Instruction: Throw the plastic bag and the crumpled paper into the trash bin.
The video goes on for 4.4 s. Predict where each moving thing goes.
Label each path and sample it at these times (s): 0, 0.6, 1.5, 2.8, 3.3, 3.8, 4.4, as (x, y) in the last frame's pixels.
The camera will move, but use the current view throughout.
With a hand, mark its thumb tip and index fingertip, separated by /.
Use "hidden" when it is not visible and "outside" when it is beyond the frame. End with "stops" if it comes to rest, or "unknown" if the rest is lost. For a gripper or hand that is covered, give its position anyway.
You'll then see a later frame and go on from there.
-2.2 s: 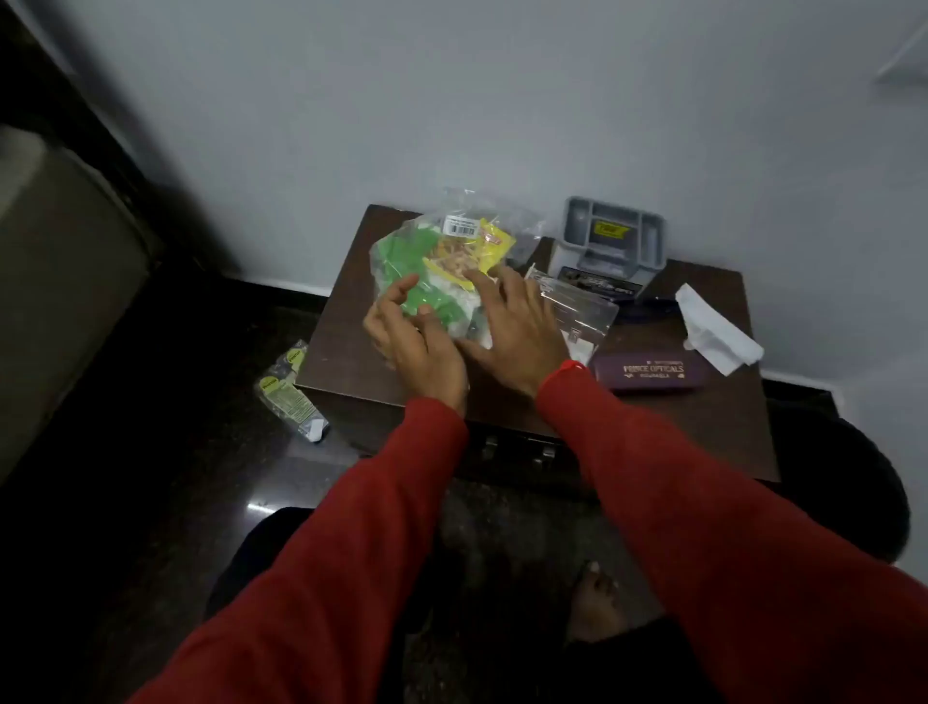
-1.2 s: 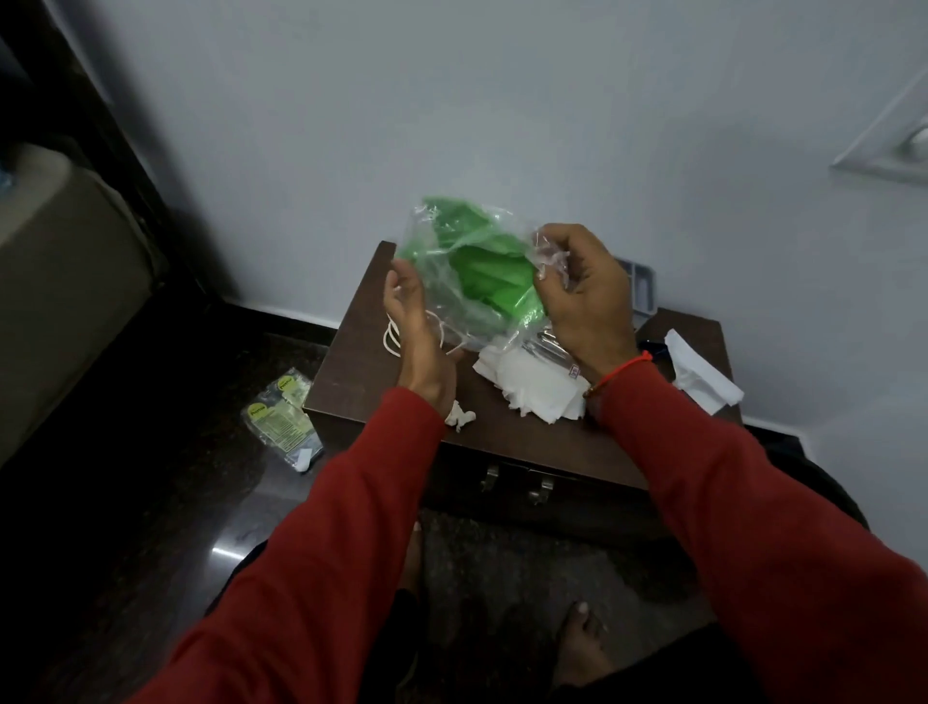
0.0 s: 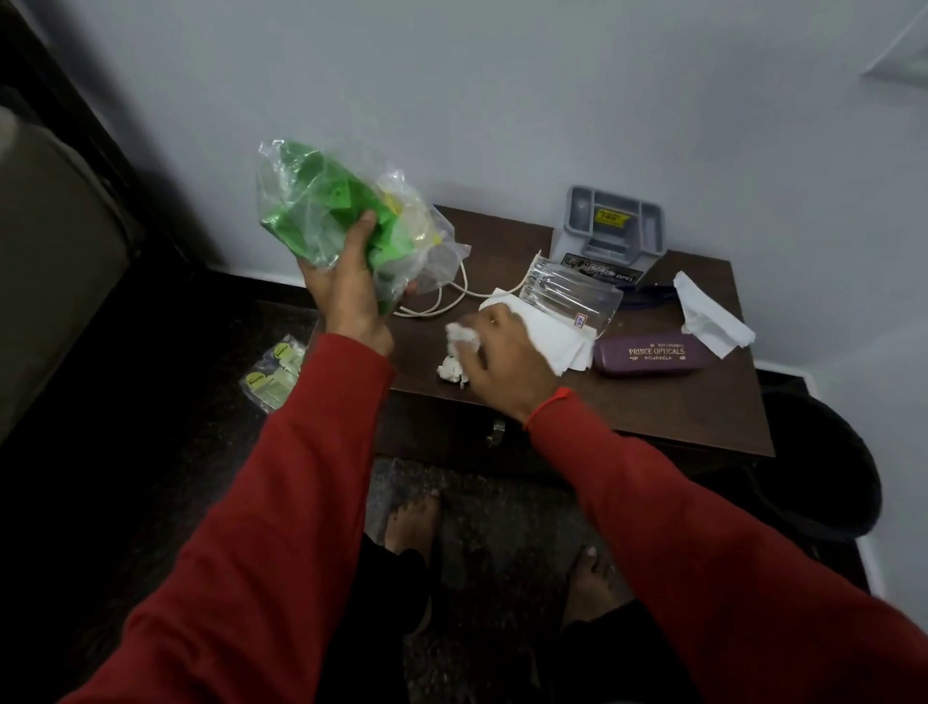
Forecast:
clear and green plastic bag: (355, 225) (416, 225) (746, 352) (790, 447) (767, 454) stops
crumpled white paper: (455, 361) (623, 335) hidden hidden (827, 445) (846, 454) (890, 476)
left hand: (382, 218)/(341, 218) (456, 242)/(406, 222) (765, 381)/(752, 361) (770, 370)/(784, 364) (775, 363)/(791, 360) (769, 347)/(779, 340) (621, 292)/(626, 276)
right hand: (459, 340)/(460, 329) (616, 330)/(605, 316) (764, 352)/(786, 320) (810, 449)/(851, 432) (824, 439)/(833, 434) (860, 453)/(859, 452) (839, 334)/(844, 315)

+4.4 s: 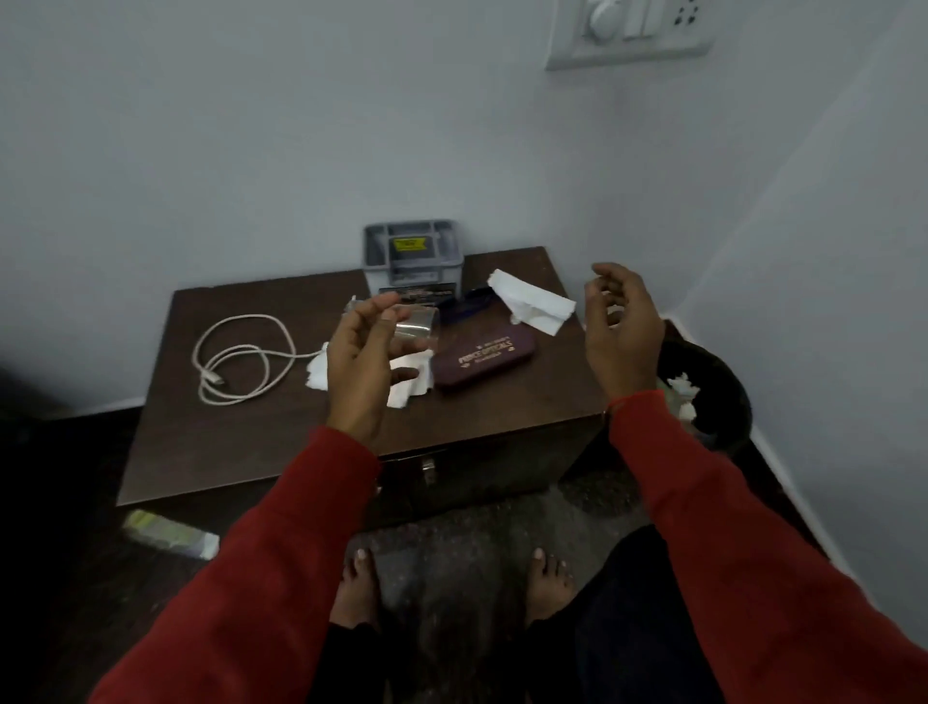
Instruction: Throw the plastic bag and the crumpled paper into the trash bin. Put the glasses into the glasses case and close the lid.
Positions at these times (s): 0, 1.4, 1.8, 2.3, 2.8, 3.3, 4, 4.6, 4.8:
maroon glasses case: (484, 354) (484, 354) (456, 361) (471, 329) (413, 349) (389, 340) (377, 323) (389, 329) (383, 336)
left hand: (393, 315)/(397, 299) (317, 333)/(322, 315) (320, 333)/(325, 313) (382, 335)/(390, 330) (404, 335)/(422, 326) (386, 325)/(395, 322) (389, 320)/(379, 317) (382, 326)/(378, 313) (354, 313)/(387, 312)
right hand: (598, 287)/(597, 269) (483, 362)/(454, 316) (486, 383)/(452, 336) (464, 360)/(478, 309) (412, 352)/(415, 309) (391, 347)/(385, 299) (396, 337)/(387, 299) (408, 331)/(402, 303) (429, 313)/(411, 297)

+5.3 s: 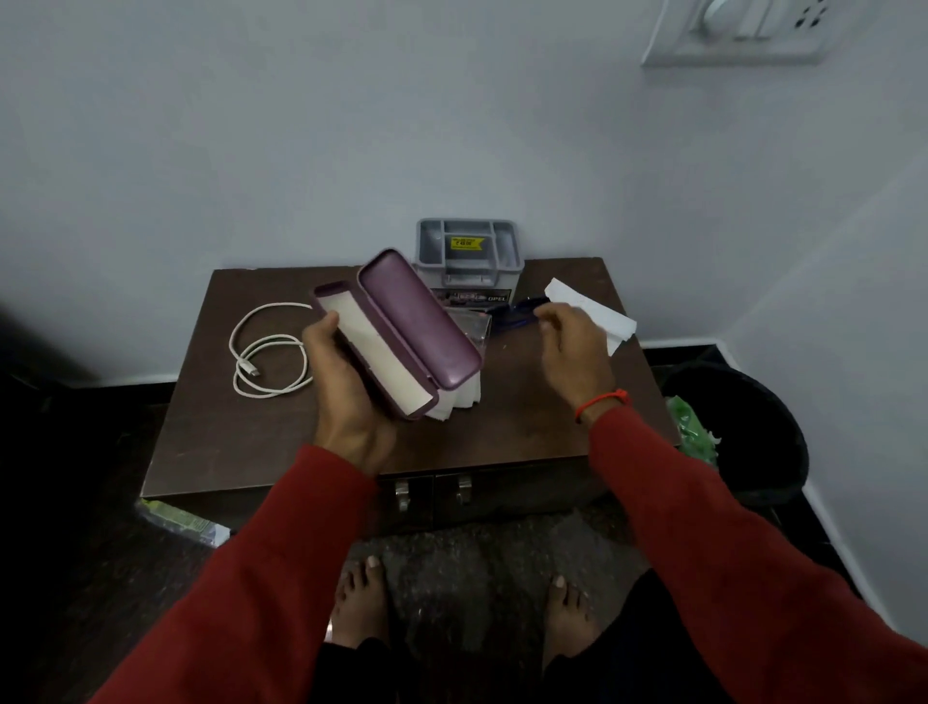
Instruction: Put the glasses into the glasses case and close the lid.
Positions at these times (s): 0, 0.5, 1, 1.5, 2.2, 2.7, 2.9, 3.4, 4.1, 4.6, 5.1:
maroon glasses case: (396, 337) (404, 340) (409, 342) (440, 351) (428, 346) (429, 350) (429, 353) (440, 351) (426, 342) (425, 349) (490, 346)
blue glasses: (516, 314) (510, 317) (521, 291) (405, 334) (400, 370) (390, 375) (389, 380) (405, 377) hidden hidden hidden
right hand: (550, 325)/(539, 315) (515, 332)/(519, 323) (544, 296)/(540, 302) (474, 316)/(472, 331) (479, 297)/(476, 296) (462, 307)/(469, 290) (458, 321)/(461, 297) (478, 311)/(474, 298) (412, 382)/(421, 323) (412, 398)/(413, 339) (501, 394)/(501, 309)

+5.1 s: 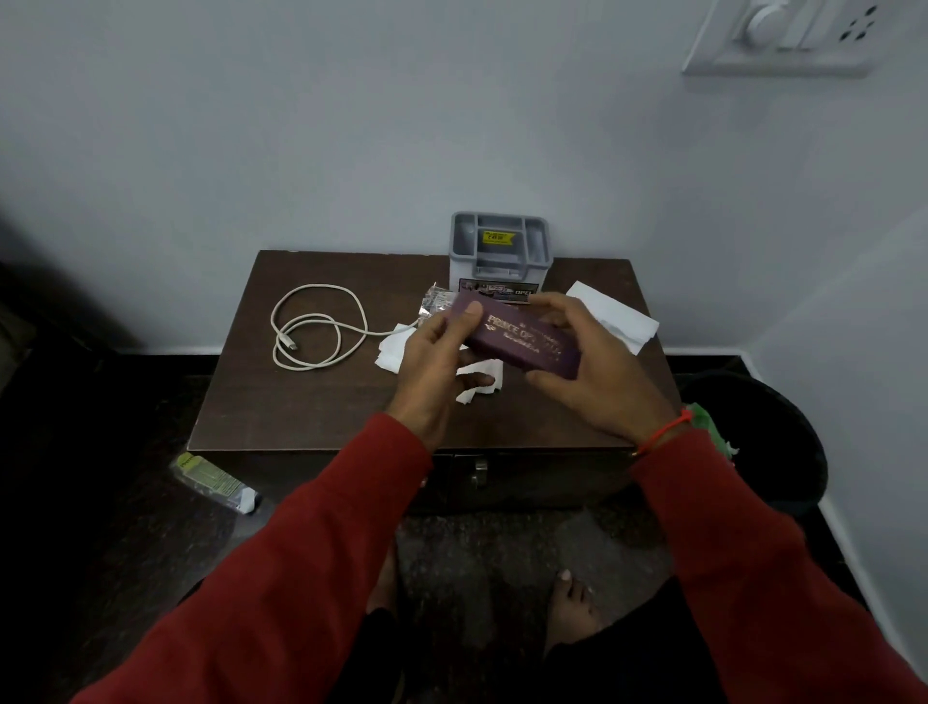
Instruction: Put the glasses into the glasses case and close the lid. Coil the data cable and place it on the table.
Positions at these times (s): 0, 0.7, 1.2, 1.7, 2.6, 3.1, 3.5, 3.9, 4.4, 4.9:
maroon glasses case: (516, 334) (575, 356) (552, 354) stops
white data cable: (319, 328) (319, 328) (319, 328) (319, 328) (271, 257) (334, 181) (533, 179) (550, 200) (718, 139) (618, 195)
left hand: (477, 311)/(485, 312) (425, 307)/(440, 299) (407, 307)/(420, 296) (206, 317)/(200, 292) (190, 294)/(165, 265) (311, 250)/(338, 234) (380, 280)/(414, 286) (464, 146)/(497, 168) outside/(729, 181) (649, 59)/(573, 124)
right hand: (524, 380)/(530, 300) (563, 389)/(594, 347) (530, 371)/(569, 338) (364, 346)/(351, 331) (296, 227)/(298, 232) (353, 88)/(339, 92) (647, 12)/(621, 18) (563, 201)/(537, 78) outside/(654, 106) (600, 230)/(589, 237)

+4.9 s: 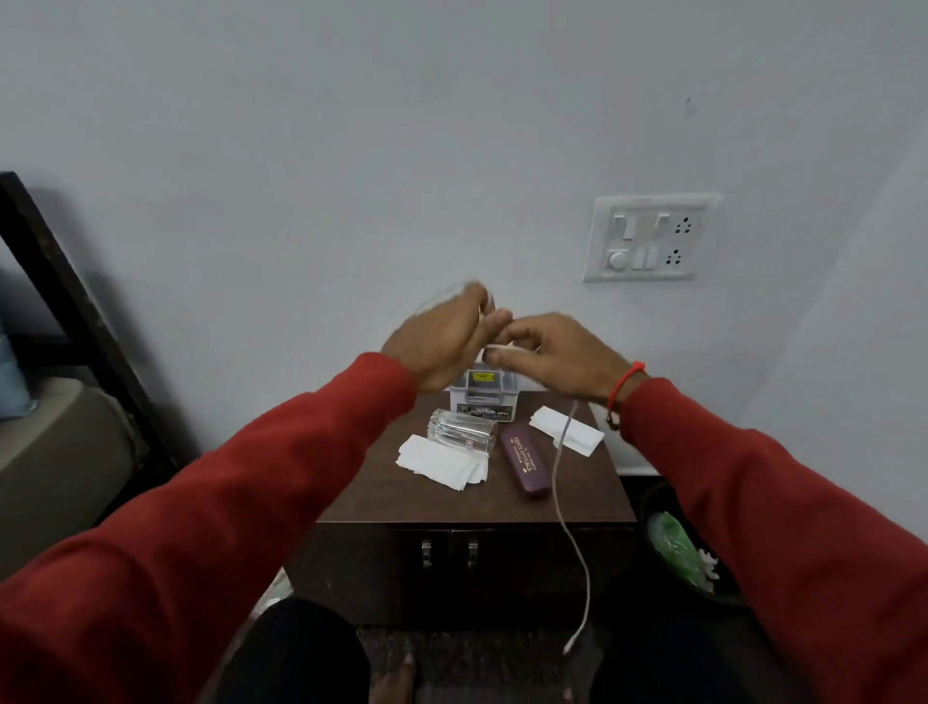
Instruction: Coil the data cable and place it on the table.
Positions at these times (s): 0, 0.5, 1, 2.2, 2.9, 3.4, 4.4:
white data cable: (500, 345) (498, 333) (499, 338) (444, 325) (480, 403) (462, 387) (397, 397)
left hand: (496, 305)/(479, 322) (475, 269)/(497, 261) (486, 295)/(510, 331) (478, 324)/(475, 349) (485, 342)/(493, 378) (440, 357)/(457, 370) (388, 391)/(388, 387)
right hand: (487, 357)/(488, 361) (492, 369)/(491, 388) (517, 334)/(517, 358) (485, 378)/(481, 377) (489, 357)/(478, 366) (474, 365)/(461, 364) (410, 387)/(407, 386)

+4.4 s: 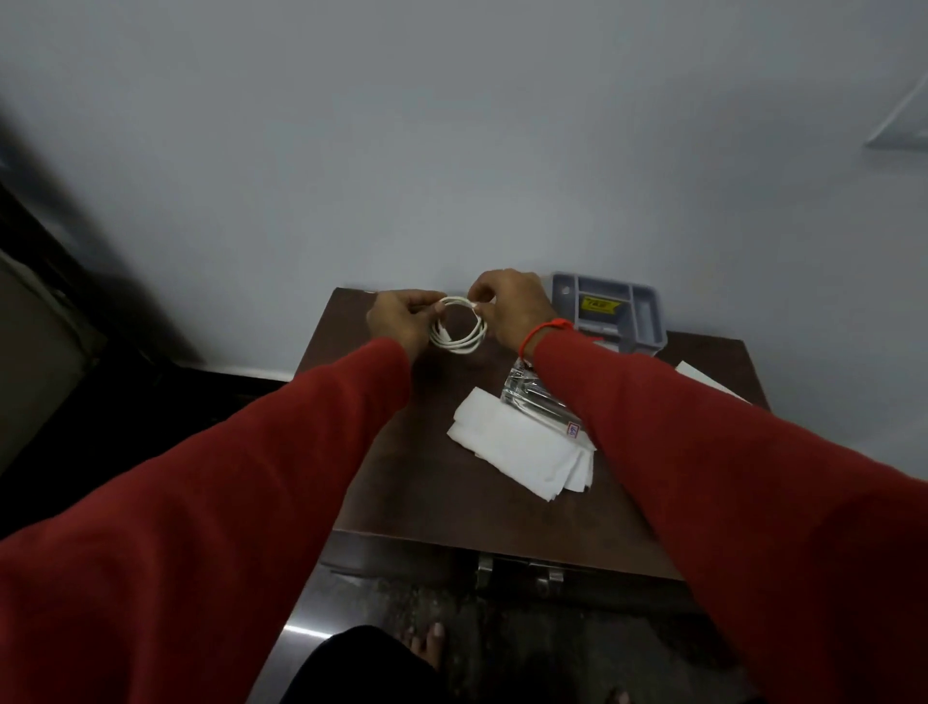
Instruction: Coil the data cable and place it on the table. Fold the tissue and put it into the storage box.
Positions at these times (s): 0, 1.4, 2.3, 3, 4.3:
stack of white tissues: (519, 443) (519, 443) (554, 497) (561, 482) (572, 436)
small folded white tissue: (706, 380) (706, 380) (706, 380) (706, 380) (780, 318)
left hand: (442, 309)/(441, 301) (478, 325)/(487, 307) (536, 506)/(540, 491) (564, 443)/(600, 453) (567, 408)/(595, 390)
right hand: (479, 308)/(474, 306) (660, 314)/(635, 281) (602, 508)/(612, 436) (617, 550)/(603, 524) (744, 289)/(738, 304)

